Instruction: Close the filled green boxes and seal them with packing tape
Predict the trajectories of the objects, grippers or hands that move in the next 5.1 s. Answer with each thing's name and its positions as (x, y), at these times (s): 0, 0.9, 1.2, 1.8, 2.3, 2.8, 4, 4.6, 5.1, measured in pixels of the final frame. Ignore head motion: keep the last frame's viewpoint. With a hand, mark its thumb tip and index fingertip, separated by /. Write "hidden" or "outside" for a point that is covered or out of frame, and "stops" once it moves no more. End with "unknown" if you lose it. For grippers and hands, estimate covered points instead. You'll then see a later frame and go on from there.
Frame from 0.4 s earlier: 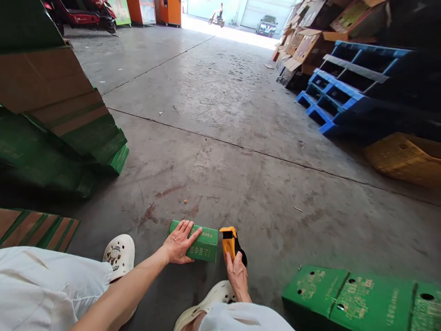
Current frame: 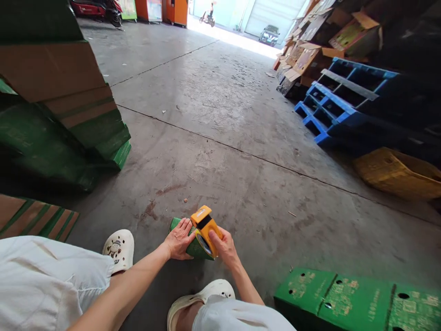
yellow packing tape dispenser: (207, 231) (193, 229) (194, 229) (196, 228) (186, 230) (181, 232) stops
left hand: (192, 258)/(199, 229) (177, 242)/(178, 225) (174, 235)/(170, 212) (174, 253)/(185, 221) (176, 252)/(184, 223) (178, 252)/(183, 220) (166, 214)/(175, 222) (167, 222)/(169, 225) (169, 218)/(168, 223)
right hand: (212, 232)/(208, 234) (195, 226)/(199, 233) (196, 228)/(199, 233) (197, 226)/(199, 231) (189, 224)/(194, 234) (184, 230)/(194, 236) (180, 231)/(188, 235) (180, 234)/(189, 237) (179, 232)/(185, 236)

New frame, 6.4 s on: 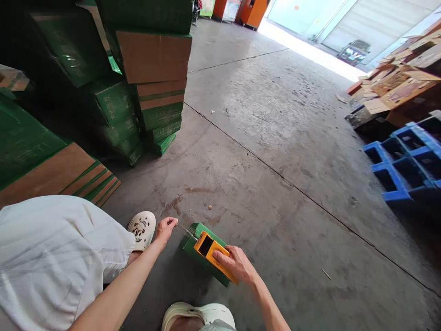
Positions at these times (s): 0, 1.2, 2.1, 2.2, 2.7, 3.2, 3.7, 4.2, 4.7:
small green cardboard box: (207, 254) (211, 258) (210, 258) (212, 256) (212, 256) (209, 255) (211, 257) (215, 258) (216, 257)
yellow packing tape dispenser: (216, 257) (216, 257) (216, 249) (216, 244) (203, 231) (217, 243) (222, 261) (223, 265) (230, 273)
left hand: (178, 218)/(176, 222) (192, 260)/(205, 225) (191, 259)/(207, 231) (192, 259)/(207, 232) (197, 248)/(202, 228) (196, 253)/(204, 226) (197, 258)/(209, 236) (197, 259)/(211, 242) (197, 260)/(209, 243)
right hand: (214, 251)/(224, 262) (215, 251)/(223, 262) (212, 242)/(220, 254) (211, 238)/(218, 251) (201, 227)/(204, 239) (215, 242)/(216, 252) (225, 265)/(220, 264) (225, 271)/(222, 270) (231, 276)/(237, 281)

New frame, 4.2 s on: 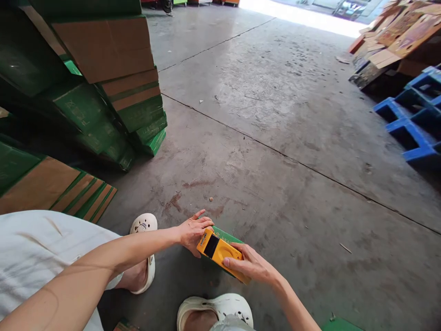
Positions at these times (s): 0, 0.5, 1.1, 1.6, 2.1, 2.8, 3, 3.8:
small green cardboard box: (219, 248) (220, 247) (218, 250) (218, 250) (216, 249) (217, 248) (217, 249) (210, 252)
yellow packing tape dispenser: (223, 255) (232, 261) (229, 257) (229, 257) (231, 261) (252, 272) (250, 271) (281, 310)
left hand: (200, 252)/(213, 233) (200, 254)/(210, 234) (202, 255)/(214, 225) (199, 259)/(215, 229) (202, 262)/(216, 228) (203, 259)/(216, 228) (204, 260)/(217, 228) (213, 269)/(226, 242)
right hand: (223, 260)/(223, 259) (232, 264)/(242, 269) (226, 257)/(236, 260) (224, 257)/(237, 260) (224, 261)/(238, 265) (245, 272)/(262, 278) (244, 271)/(260, 275) (276, 307)/(291, 316)

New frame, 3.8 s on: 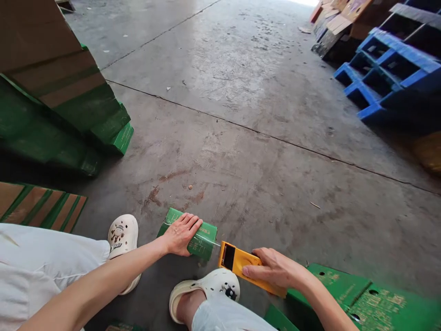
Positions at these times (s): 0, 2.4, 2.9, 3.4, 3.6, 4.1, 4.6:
yellow packing tape dispenser: (250, 268) (248, 268) (244, 259) (230, 234) (229, 230) (207, 255) (229, 262)
left hand: (193, 249)/(203, 222) (206, 265)/(217, 232) (206, 261)/(215, 233) (172, 230)/(161, 222) (171, 233)/(159, 226) (188, 236)/(189, 238) (170, 208)/(169, 213)
right hand: (244, 267)/(260, 271) (241, 269)/(248, 263) (238, 262)/(243, 254) (227, 237)/(235, 240) (228, 231)/(235, 240) (208, 262)/(213, 263) (228, 264)/(237, 269)

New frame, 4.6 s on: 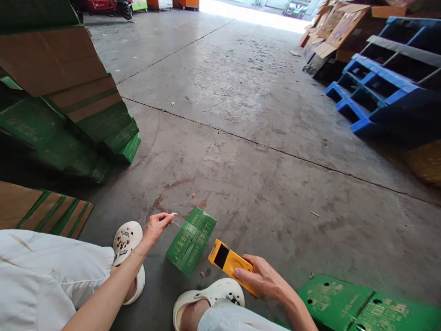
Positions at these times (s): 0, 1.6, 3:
small green cardboard box: (192, 241) (188, 229) (173, 213)
yellow packing tape dispenser: (233, 267) (218, 249) hidden
left hand: (175, 214)/(173, 219) (184, 253)/(183, 218) (168, 235)/(162, 206)
right hand: (231, 267)/(240, 274) (210, 247)/(224, 252) unknown

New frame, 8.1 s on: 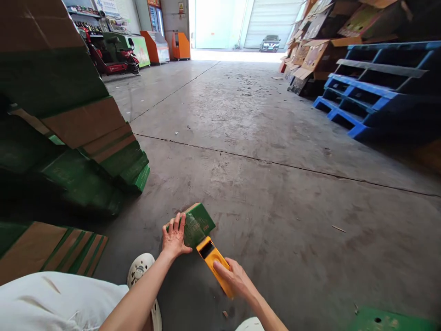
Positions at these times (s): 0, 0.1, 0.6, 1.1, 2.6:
small green cardboard box: (195, 226) (193, 224) (188, 219) (188, 218) (193, 206)
yellow packing tape dispenser: (216, 266) (220, 277) (205, 246) (208, 251) (229, 258)
left hand: (186, 250)/(183, 215) (186, 249)/(183, 214) (184, 243)/(182, 211) (183, 239)/(184, 212) unknown
right hand: (212, 261)/(218, 272) (217, 268)/(223, 281) (202, 241)/(207, 251) (203, 243)/(207, 250) (205, 204)/(207, 203)

